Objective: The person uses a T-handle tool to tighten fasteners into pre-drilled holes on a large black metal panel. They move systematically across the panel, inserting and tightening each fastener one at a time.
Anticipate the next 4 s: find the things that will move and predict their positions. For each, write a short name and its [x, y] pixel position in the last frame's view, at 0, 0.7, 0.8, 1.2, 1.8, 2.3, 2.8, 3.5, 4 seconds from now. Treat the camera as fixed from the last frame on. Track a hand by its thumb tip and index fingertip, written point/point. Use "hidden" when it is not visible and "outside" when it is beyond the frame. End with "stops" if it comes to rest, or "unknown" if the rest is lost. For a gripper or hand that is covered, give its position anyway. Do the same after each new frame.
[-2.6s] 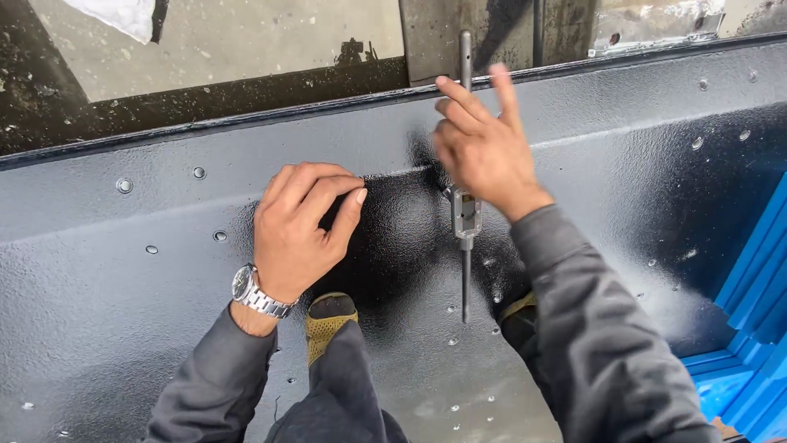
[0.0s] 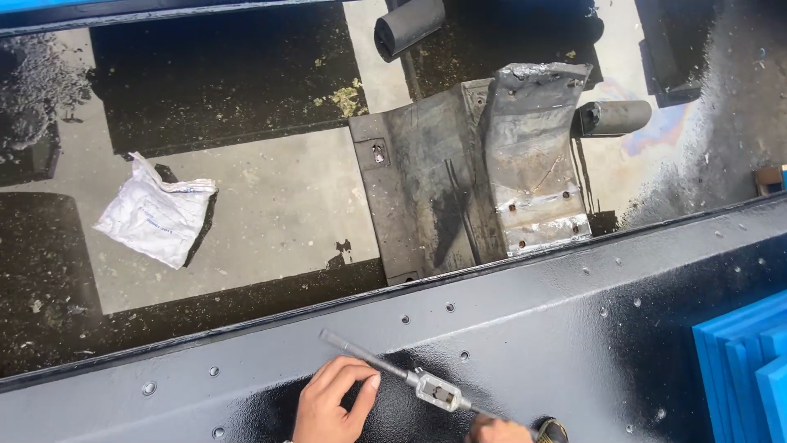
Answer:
metal T-handle tap wrench: hidden [413, 362] [427, 391] [439, 380] [427, 393] [484, 394] [484, 382] [486, 372] [481, 377]

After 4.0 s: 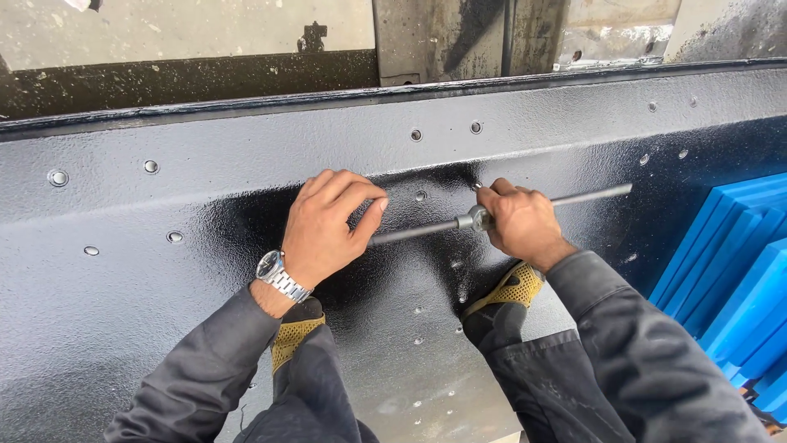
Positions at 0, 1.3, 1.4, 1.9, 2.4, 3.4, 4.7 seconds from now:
metal T-handle tap wrench: [496, 215] [496, 209] [496, 206] [509, 206] [496, 200] [502, 202] [495, 212]
left hand: [383, 202]/[377, 199] [411, 233]/[397, 221] [409, 225]/[396, 212] [406, 175]/[402, 158] [347, 169]/[341, 163] [272, 151]/[253, 122] [272, 151]/[251, 123]
right hand: [488, 220]/[486, 206] [495, 190]/[473, 208] [509, 203]/[493, 227] [377, 299]/[393, 274] [485, 271]/[484, 278] [434, 221]/[419, 243] [530, 212]/[537, 207]

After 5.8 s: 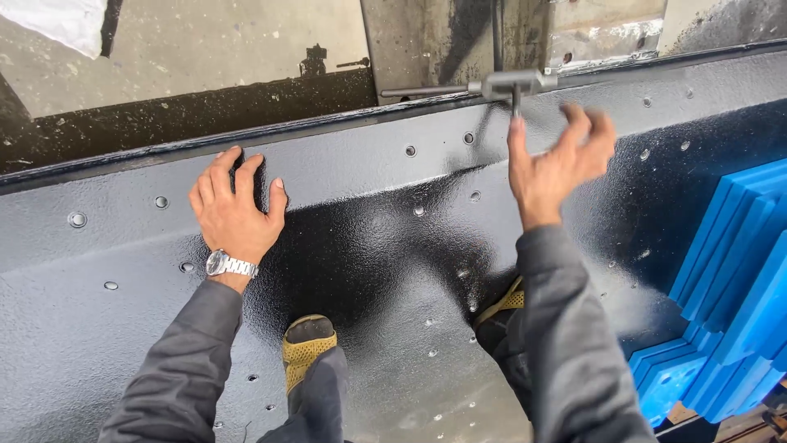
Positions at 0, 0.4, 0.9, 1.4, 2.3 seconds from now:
left hand: [279, 184]/[260, 159] [265, 186]/[244, 163] [266, 186]/[247, 161] [264, 186]/[245, 160] [123, 198]/[95, 183]
right hand: [515, 131]/[559, 130] [479, 138]/[499, 106] [484, 147]/[506, 115] [487, 146]/[509, 114] outside

